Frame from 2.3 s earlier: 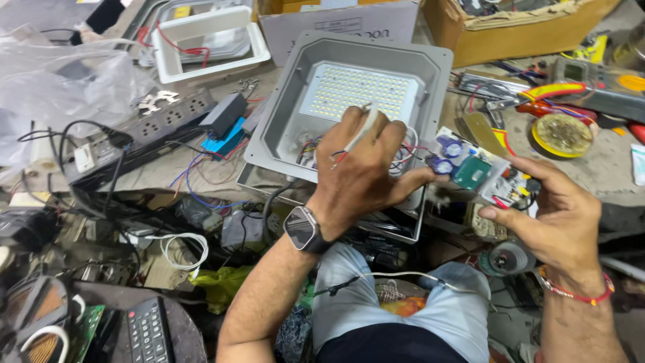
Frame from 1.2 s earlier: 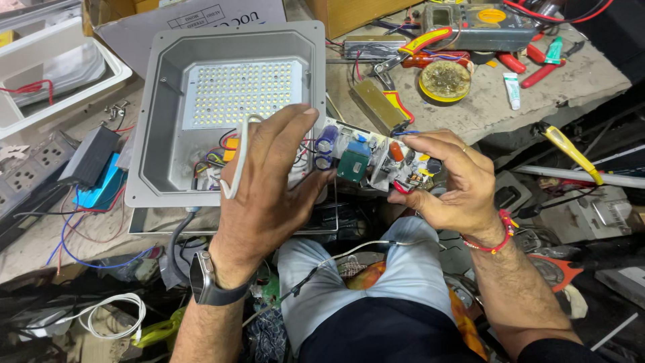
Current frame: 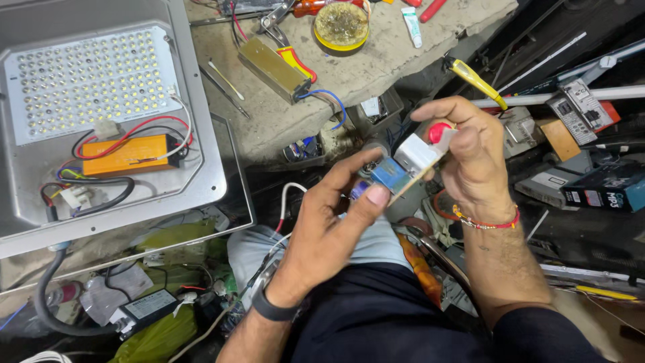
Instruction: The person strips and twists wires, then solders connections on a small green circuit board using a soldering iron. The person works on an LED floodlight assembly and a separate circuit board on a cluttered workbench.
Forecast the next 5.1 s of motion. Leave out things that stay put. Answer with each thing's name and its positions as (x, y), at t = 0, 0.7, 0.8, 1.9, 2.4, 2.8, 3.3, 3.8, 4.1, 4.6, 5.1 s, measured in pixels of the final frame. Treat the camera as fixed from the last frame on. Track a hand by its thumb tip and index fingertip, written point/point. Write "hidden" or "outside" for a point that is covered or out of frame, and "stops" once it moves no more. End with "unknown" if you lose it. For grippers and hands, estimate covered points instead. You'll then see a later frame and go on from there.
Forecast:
green circuit board: (405, 166) (349, 200) (347, 203) (342, 205) (335, 202) (336, 205) (334, 206) (236, 289) (134, 277) (131, 231) (140, 213)
grey LED floodlight housing: (101, 116) (101, 116) (101, 116) (101, 116) (101, 116) (101, 116) (101, 116) (101, 116) (74, 121) (53, 115) (51, 166)
left hand: (382, 194)/(377, 152) (325, 198)/(355, 190) (321, 197)/(353, 189) (313, 196)/(343, 186) (306, 191)/(345, 184) (311, 190)/(341, 183) (314, 205)/(327, 193) (223, 312)/(221, 277) (96, 305)/(117, 261) (87, 253)/(111, 218) (89, 217)/(106, 187)
right hand: (473, 130)/(421, 121) (357, 147)/(343, 162) (352, 148)/(339, 161) (459, 317)/(452, 292) (444, 312)/(438, 289) (441, 306)/(438, 287) (399, 184)/(391, 198) (296, 247)/(306, 199) (225, 237)/(219, 211) (216, 191)/(224, 179) (225, 171)/(227, 150)

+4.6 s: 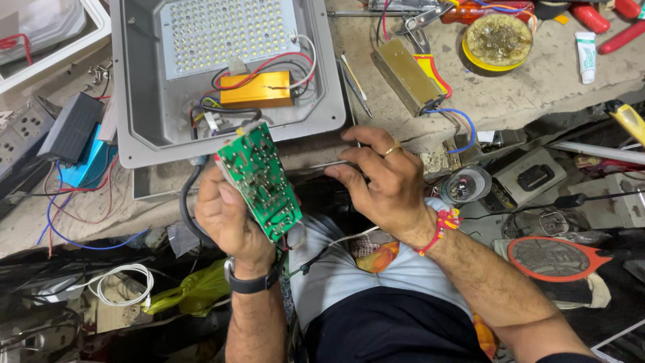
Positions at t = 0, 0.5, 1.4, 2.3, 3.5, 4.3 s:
green circuit board: (259, 182) (275, 168) (441, 189) (425, 184) (391, 211) (410, 181)
yellow soldering iron: (630, 121) (630, 121) (630, 121) (626, 128) (615, 78) outside
grey LED floodlight housing: (230, 61) (224, 99) stops
left hand: (225, 188)/(245, 165) (241, 158)/(255, 136) (420, 166)/(438, 153) (399, 159)/(438, 162) (367, 191)/(391, 180) (377, 174)/(400, 173)
right hand: (333, 168)/(346, 159) (364, 152)/(377, 132) outside outside/(622, 143) (632, 74)/(621, 84) outside

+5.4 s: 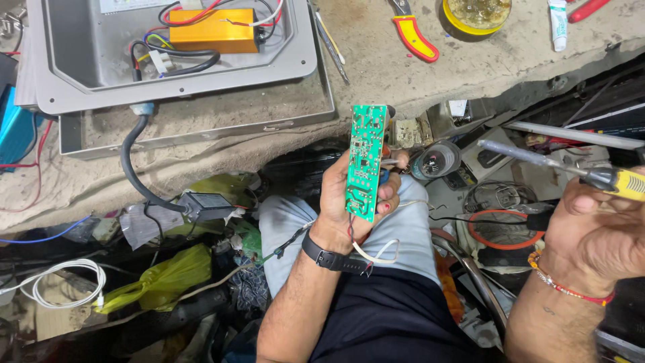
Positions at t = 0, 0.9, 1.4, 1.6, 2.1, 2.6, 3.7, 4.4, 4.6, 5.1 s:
green circuit board: (366, 161) (368, 148) (367, 150) (369, 151) (372, 150) (369, 149) (363, 149) (364, 150) stops
yellow soldering iron: (617, 182) (521, 169) (498, 166) (497, 165) (502, 169) (502, 180) (451, 233) (444, 238) (444, 237) (451, 240)
left hand: (358, 145)/(386, 149) (327, 137)/(368, 124) (328, 138)/(367, 129) (330, 136)/(370, 129) (331, 131)/(378, 122) (328, 130)/(379, 126) (323, 125)/(371, 123) (332, 134)/(374, 147) (333, 133)/(375, 149) (338, 135)/(378, 148)
right hand: (639, 199)/(609, 195) (548, 177)/(527, 173) (521, 164)/(505, 169) (520, 165)/(504, 170) (520, 172)/(507, 171) (516, 190)/(508, 178) (442, 242)/(452, 241) (438, 245)/(444, 243) (443, 249)/(442, 245) (441, 249)/(455, 244)

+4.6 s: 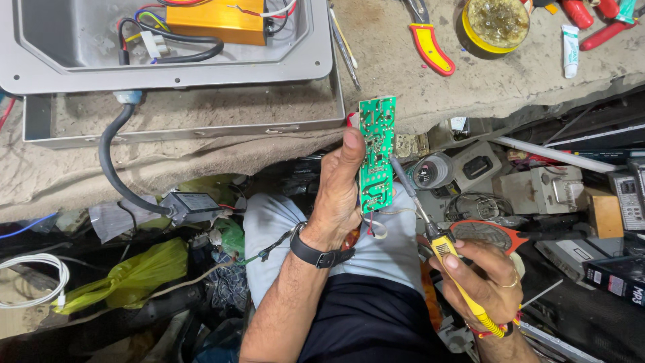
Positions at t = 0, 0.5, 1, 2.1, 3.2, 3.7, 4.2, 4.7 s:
green circuit board: (376, 154) (380, 156) (381, 157) (412, 196) (450, 202) (520, 161) (451, 95) (420, 91)
yellow soldering iron: (445, 249) (453, 252) (458, 253) (578, 229) (519, 172) outside (618, 167) (559, 174)
left hand: (347, 135)/(385, 154) (352, 137)/(388, 154) (353, 139)/(389, 157) (422, 216)/(387, 170) (450, 238)/(439, 154) (497, 199)/(500, 137) (463, 53)/(464, 48) (448, 53)/(433, 53)
right hand: (442, 260)/(446, 258) (441, 260)/(460, 258) (450, 256)/(466, 257) (604, 254)/(576, 239) (469, 217)/(535, 179) (548, 185)/outside (604, 191)/(635, 167) (574, 207)/(555, 175)

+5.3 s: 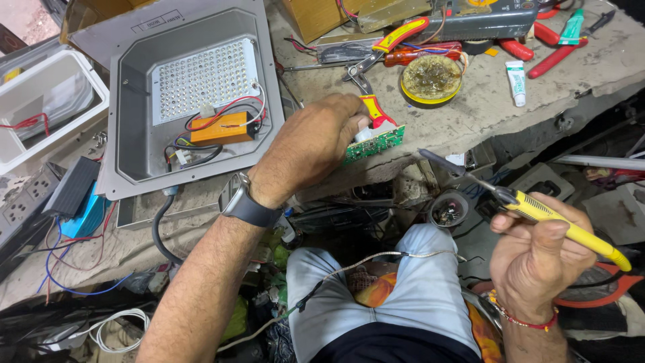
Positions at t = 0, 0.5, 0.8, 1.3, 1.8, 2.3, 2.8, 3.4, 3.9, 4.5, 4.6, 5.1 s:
green circuit board: (371, 144) (376, 142) (367, 131) stops
yellow soldering iron: (534, 208) (488, 207) (502, 188) (480, 182) (479, 181) (474, 183) (476, 186) (475, 188) (474, 187) (474, 187) (474, 188) (473, 181)
left hand: (366, 119)/(361, 112) (346, 192)/(359, 126) (359, 177)/(351, 110) (359, 163)/(354, 108) (359, 163)/(354, 113) (356, 163)/(353, 115) (360, 162)/(355, 114) (362, 163)/(355, 117) (361, 164)/(354, 118) (361, 163)/(355, 117) (362, 164)/(356, 117) (349, 163)/(359, 108)
right hand: (556, 228)/(535, 209) (497, 221)/(498, 202) (509, 201)/(510, 185) (487, 192)/(491, 178) (485, 191)/(489, 177) (475, 195)/(485, 179) (476, 198)/(485, 180) (479, 200)/(486, 184) (477, 198)/(485, 183) (479, 199)/(485, 183) (478, 198)/(486, 182) (474, 191)/(484, 172)

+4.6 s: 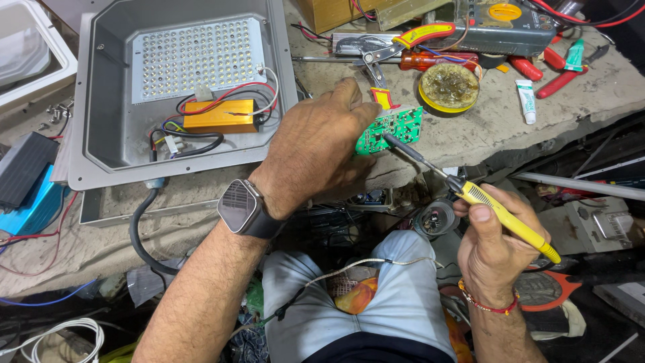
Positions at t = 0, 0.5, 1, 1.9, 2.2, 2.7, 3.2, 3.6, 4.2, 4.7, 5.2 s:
green circuit board: (386, 130) (381, 131) (394, 113) (453, 64) (460, 46) (405, 106) (401, 151) stops
yellow soldering iron: (476, 197) (475, 190) (493, 181) (607, 190) (572, 187) (525, 166) (578, 114) (517, 215) (510, 213) stops
left hand: (368, 164)/(368, 115) (354, 163)/(372, 106) (373, 151)/(388, 78) (413, 93)/(443, 33) (419, 86)/(435, 17) (377, 133)/(380, 74) (364, 166)/(382, 124) (367, 165)/(383, 126) stops
right hand: (479, 207)/(486, 192) (477, 200)/(486, 182) (495, 192)/(505, 172) (613, 209)/(616, 188) (556, 197)/(581, 184) (510, 177)/(544, 159) (598, 132)/(601, 120) (538, 229)/(537, 208) (526, 224)/(526, 209) (529, 225)/(524, 211) (531, 230)/(524, 216)

